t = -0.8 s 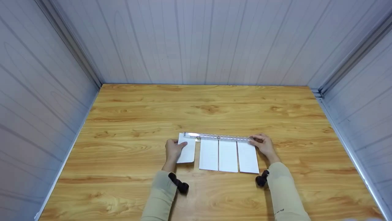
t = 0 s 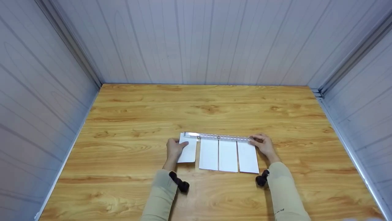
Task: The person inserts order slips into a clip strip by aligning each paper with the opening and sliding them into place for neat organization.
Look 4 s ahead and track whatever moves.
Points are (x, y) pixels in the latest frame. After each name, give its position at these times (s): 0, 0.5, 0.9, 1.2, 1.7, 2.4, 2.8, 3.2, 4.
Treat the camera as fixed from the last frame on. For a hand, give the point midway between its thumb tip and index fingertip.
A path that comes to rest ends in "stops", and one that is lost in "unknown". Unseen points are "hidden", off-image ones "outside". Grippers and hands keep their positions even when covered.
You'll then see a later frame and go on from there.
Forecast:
left hand: (183, 141) (184, 141) (185, 141) (186, 142) (186, 141) (186, 141) (183, 143) (178, 143) (173, 135)

